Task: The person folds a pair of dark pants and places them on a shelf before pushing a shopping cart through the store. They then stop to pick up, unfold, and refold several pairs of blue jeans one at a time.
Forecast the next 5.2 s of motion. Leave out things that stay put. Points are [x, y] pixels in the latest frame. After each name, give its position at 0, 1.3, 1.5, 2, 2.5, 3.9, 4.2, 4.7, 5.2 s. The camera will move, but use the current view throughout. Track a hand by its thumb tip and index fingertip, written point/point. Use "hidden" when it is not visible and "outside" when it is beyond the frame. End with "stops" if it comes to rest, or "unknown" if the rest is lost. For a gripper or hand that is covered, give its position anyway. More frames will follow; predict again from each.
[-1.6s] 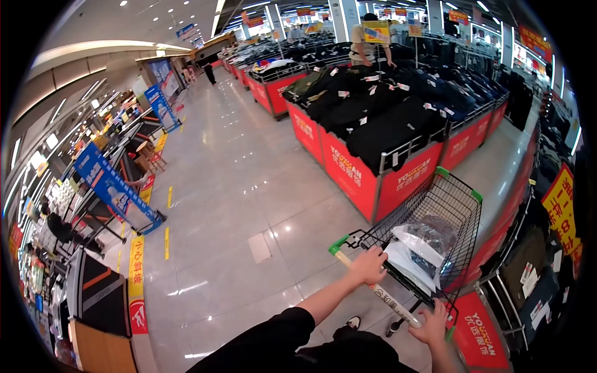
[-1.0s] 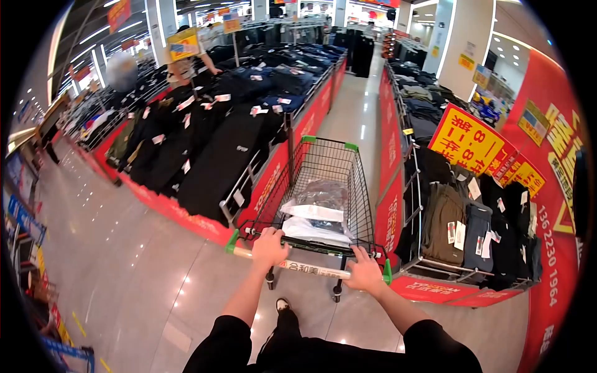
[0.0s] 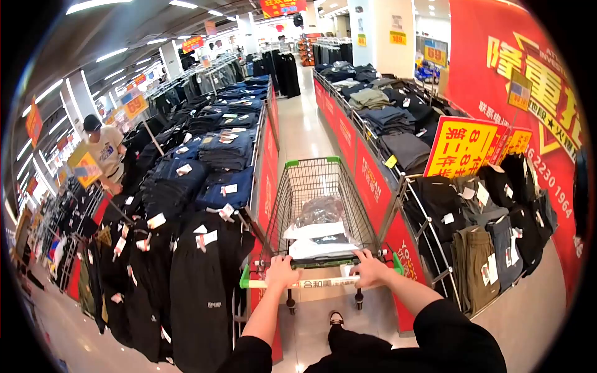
black wire shopping cart with green corners: [317, 224] [301, 126] [305, 117] [304, 102] [297, 93] [295, 76] [294, 74] stops
left hand: [299, 271]/[289, 260] [292, 142]/[288, 141] [295, 131]/[292, 130] [293, 118]/[295, 114] [289, 103]/[289, 103] [289, 84]/[289, 84] [289, 80]/[287, 81] [287, 76]/[286, 77] [287, 75]/[286, 76]
right hand: [358, 286]/[351, 275] [328, 146]/[328, 145] [329, 133]/[329, 133] [324, 114]/[322, 115] [317, 103]/[316, 104] [308, 82]/[307, 83] [303, 81]/[303, 81] [300, 78]/[300, 78] [300, 76]/[300, 76]

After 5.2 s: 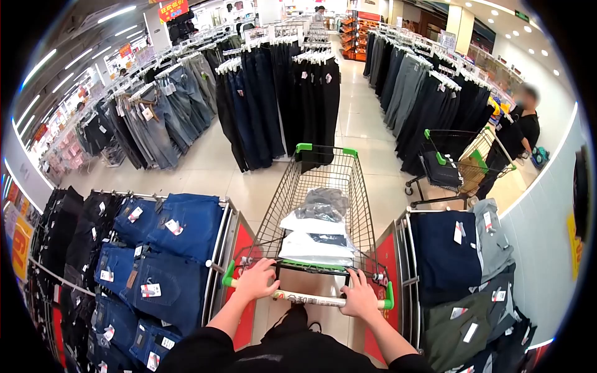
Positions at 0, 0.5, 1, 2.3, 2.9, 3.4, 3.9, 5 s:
black wire shopping cart with green corners: [319, 222] [295, 172] [280, 145] [227, 127] [241, 122] [266, 123] [313, 126] [351, 156]
left hand: [278, 283]/[271, 280] [279, 224]/[272, 226] [284, 188]/[278, 195] [236, 150]/[224, 153] [253, 141]/[244, 142] [292, 130]/[284, 134] [339, 125]/[335, 130] [378, 130]/[381, 136]
right hand: [344, 306]/[344, 292] [344, 235]/[338, 225] [338, 183]/[331, 176] [264, 128]/[264, 127] [272, 121]/[264, 117] [290, 122]/[287, 122] [323, 121]/[320, 119] [356, 134]/[347, 132]

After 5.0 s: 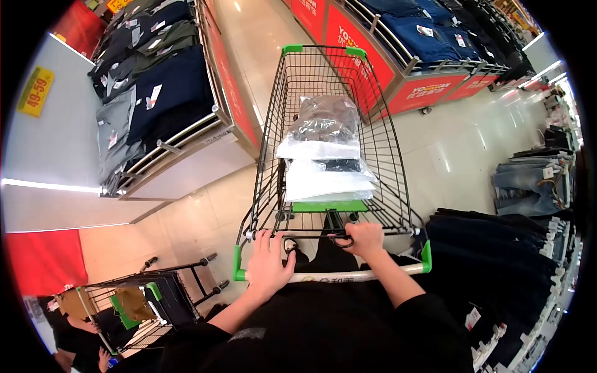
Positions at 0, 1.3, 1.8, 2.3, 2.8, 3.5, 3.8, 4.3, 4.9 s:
black wire shopping cart with green corners: [325, 154] [280, 1] outside outside outside outside outside outside outside
left hand: [290, 254]/[279, 234] [267, 41]/[256, 38] [254, 10]/[246, 10] outside outside outside outside outside outside
right hand: [333, 241]/[352, 237] [315, 44]/[320, 35] [291, 10]/[300, 6] outside outside outside outside outside outside

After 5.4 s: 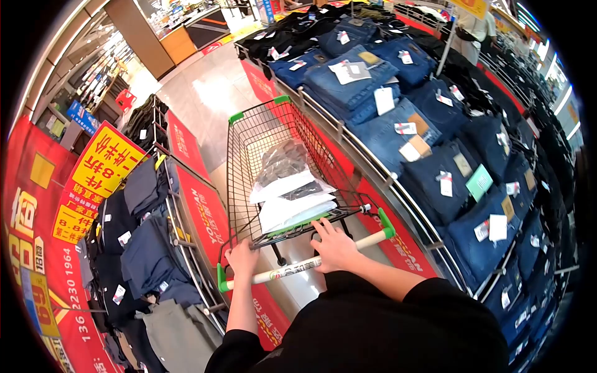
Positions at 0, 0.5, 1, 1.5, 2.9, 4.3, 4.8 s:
black wire shopping cart with green corners: [287, 182] [258, 132] [237, 105] [221, 85] [193, 64] [156, 76] [142, 91]
left hand: [257, 248]/[251, 247] [232, 195]/[227, 192] [222, 152]/[216, 155] [208, 116]/[205, 114] [185, 86]/[184, 87] [163, 76]/[162, 78] [152, 85]/[150, 90]
right hand: [318, 267]/[319, 245] [295, 172]/[298, 162] [271, 129]/[278, 124] [251, 99]/[255, 98] [209, 65]/[214, 64] [174, 65]/[177, 64] [159, 77]/[160, 77]

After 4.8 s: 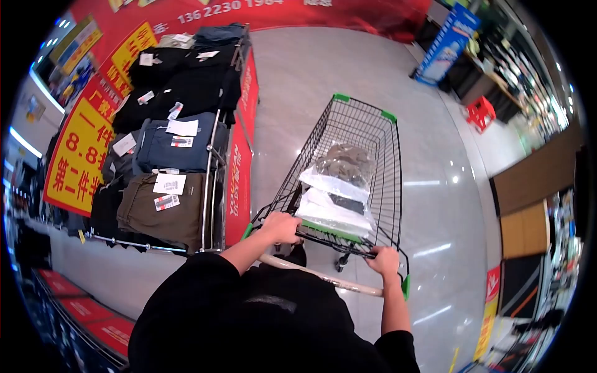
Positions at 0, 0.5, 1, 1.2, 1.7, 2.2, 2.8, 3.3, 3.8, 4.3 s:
black wire shopping cart with green corners: [340, 186] [332, 121] [337, 77] [341, 64] [331, 47] [321, 31] [314, 19] [300, 12] [273, 12] [256, 11]
left hand: [298, 239]/[295, 227] [300, 166]/[300, 160] [311, 104]/[311, 102] [318, 91]/[315, 89] [325, 68]/[316, 68] [319, 48]/[315, 48] [316, 28]/[314, 30] [308, 20]/[304, 23] [281, 19]/[279, 21] [263, 18]/[262, 19]
right hand: [362, 254]/[372, 255] [370, 177]/[375, 175] [372, 118]/[376, 118] [373, 102]/[377, 102] [363, 69]/[369, 70] [354, 45]/[359, 45] [343, 31]/[347, 31] [327, 19]/[329, 20] [303, 15]/[303, 15] [282, 12]/[283, 12]

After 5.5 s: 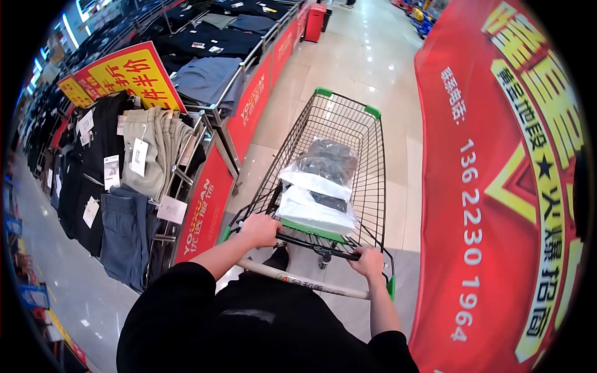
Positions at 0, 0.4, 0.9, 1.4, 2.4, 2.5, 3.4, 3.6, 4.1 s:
black wire shopping cart with green corners: [322, 182] [327, 131] [341, 86] [346, 65] [348, 33] [348, 31] [356, 17] [356, 15] [356, 12]
left hand: [272, 240]/[276, 233] [285, 169]/[289, 166] [301, 109]/[304, 109] [311, 83]/[313, 84] [326, 40]/[327, 41] [327, 38]/[328, 39] [341, 21]/[340, 21] [342, 18]/[341, 18] [343, 13]/[342, 13]
right hand: [348, 257]/[356, 256] [357, 190]/[363, 189] [362, 131]/[365, 132] [365, 97]/[369, 99] [364, 52]/[367, 54] [365, 50]/[368, 52] [370, 31]/[373, 33] [368, 27]/[372, 30] [368, 23]/[370, 25]

